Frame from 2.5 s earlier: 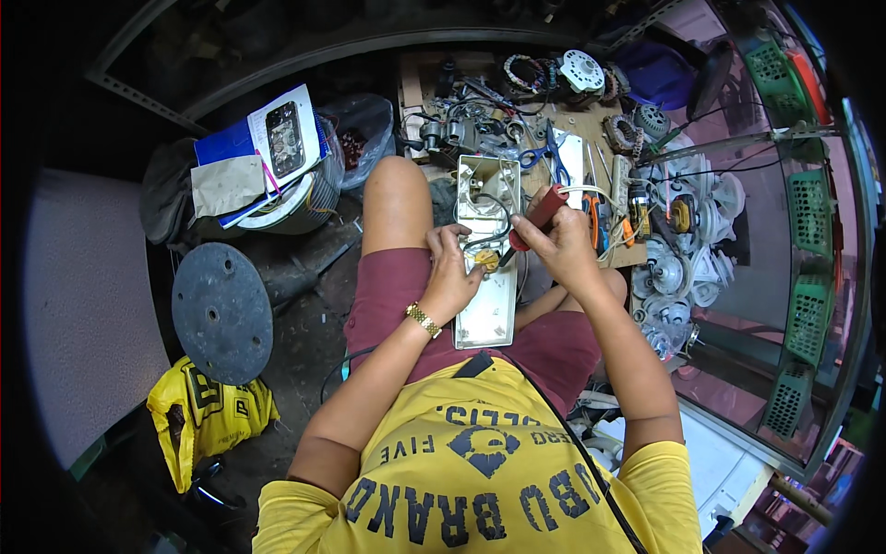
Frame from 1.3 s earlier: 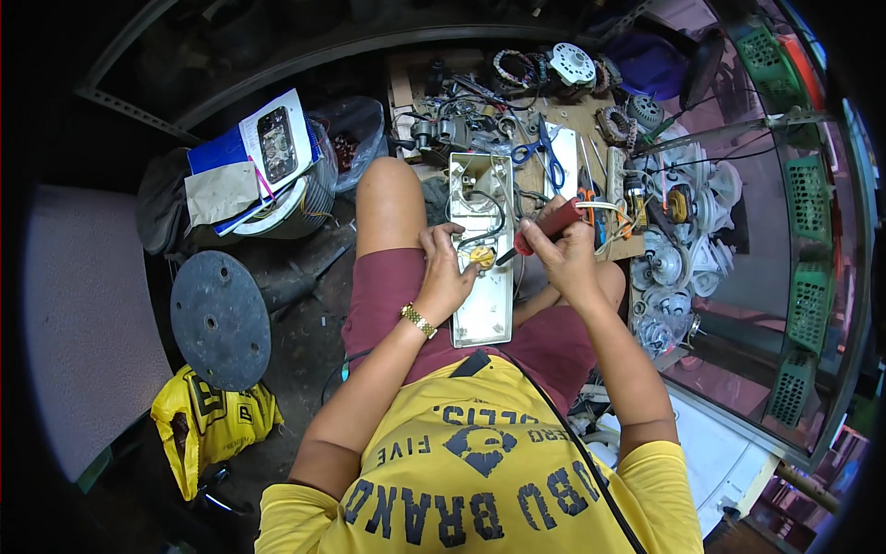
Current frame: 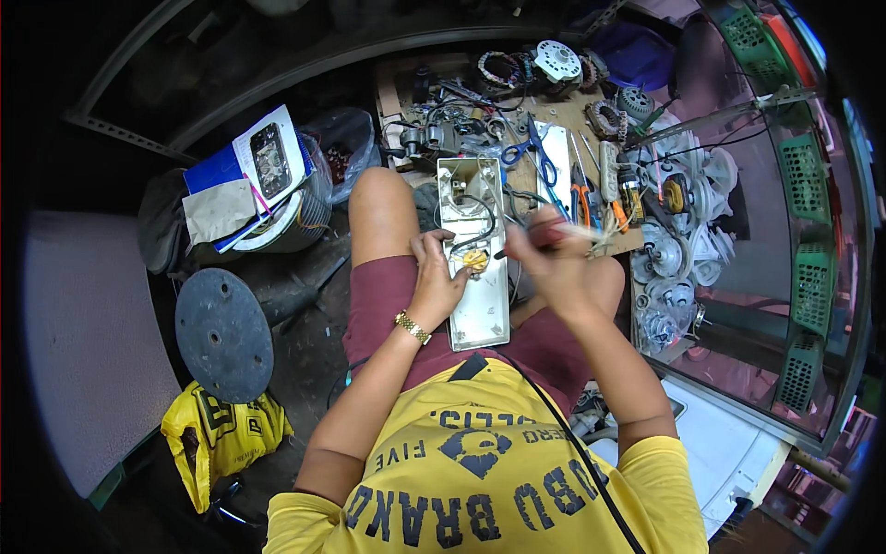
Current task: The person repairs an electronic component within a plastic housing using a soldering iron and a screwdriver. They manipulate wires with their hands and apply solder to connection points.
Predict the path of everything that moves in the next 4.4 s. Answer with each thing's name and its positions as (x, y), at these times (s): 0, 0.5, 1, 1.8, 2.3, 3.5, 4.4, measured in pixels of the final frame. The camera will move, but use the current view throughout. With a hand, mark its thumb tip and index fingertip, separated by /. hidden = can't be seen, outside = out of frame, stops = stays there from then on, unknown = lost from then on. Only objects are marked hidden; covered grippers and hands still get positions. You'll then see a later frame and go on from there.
red-handled soldering iron: (540, 235) (572, 286) (546, 291) (534, 304) (527, 302) (527, 310) (523, 310)
right hand: (513, 229)/(530, 232) (571, 284)/(577, 277) (542, 291)/(544, 291) (528, 318)/(533, 308) (522, 317)/(525, 306) (518, 322)/(526, 320) (522, 328)/(523, 318)

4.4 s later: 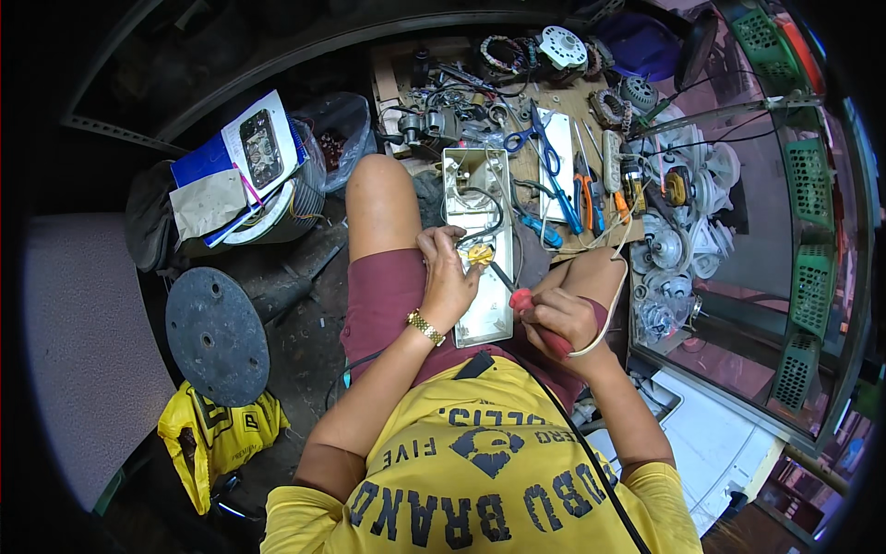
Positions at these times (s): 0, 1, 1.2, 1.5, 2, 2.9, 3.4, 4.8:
red-handled soldering iron: (530, 309) (535, 308) (535, 308) (529, 312) (610, 270) (538, 225) stops
left hand: (474, 266)/(457, 233) (473, 266)/(456, 232) (472, 267)/(456, 233) (465, 267)/(456, 234) (465, 278)/(472, 266) (482, 251)/(479, 248) (488, 241)/(482, 240) (485, 241)/(481, 243)
right hand: (529, 327)/(531, 318) (532, 325)/(536, 319) (531, 327)/(534, 318) (528, 331)/(529, 322) (575, 282)/(588, 272) (508, 246)/(518, 240) (503, 246)/(523, 238) (509, 248)/(514, 237)

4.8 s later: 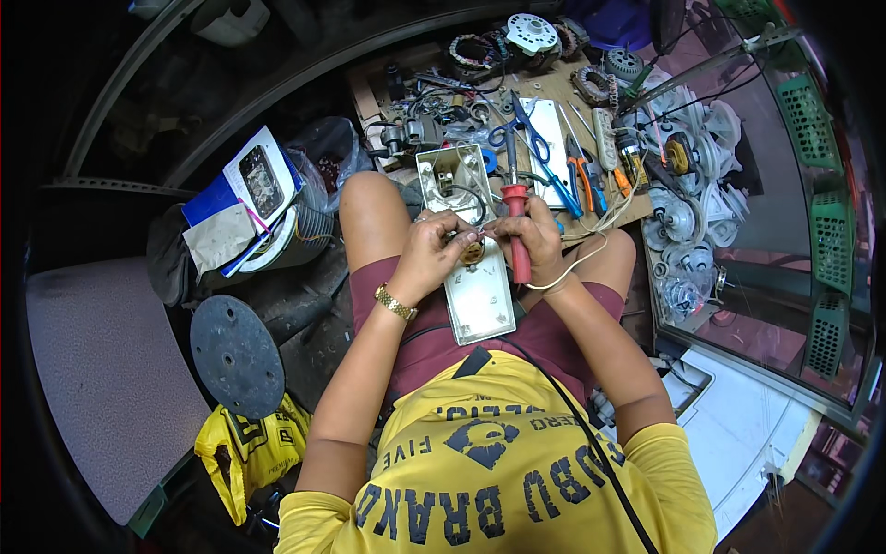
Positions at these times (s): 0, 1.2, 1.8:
red-handled soldering iron: (516, 211) (515, 209) (561, 281)
left hand: (471, 237)/(469, 239) (470, 245)/(466, 243) (461, 270)/(452, 265)
right hand: (494, 240)/(495, 228) (486, 236)/(492, 224) (576, 282)/(576, 275)

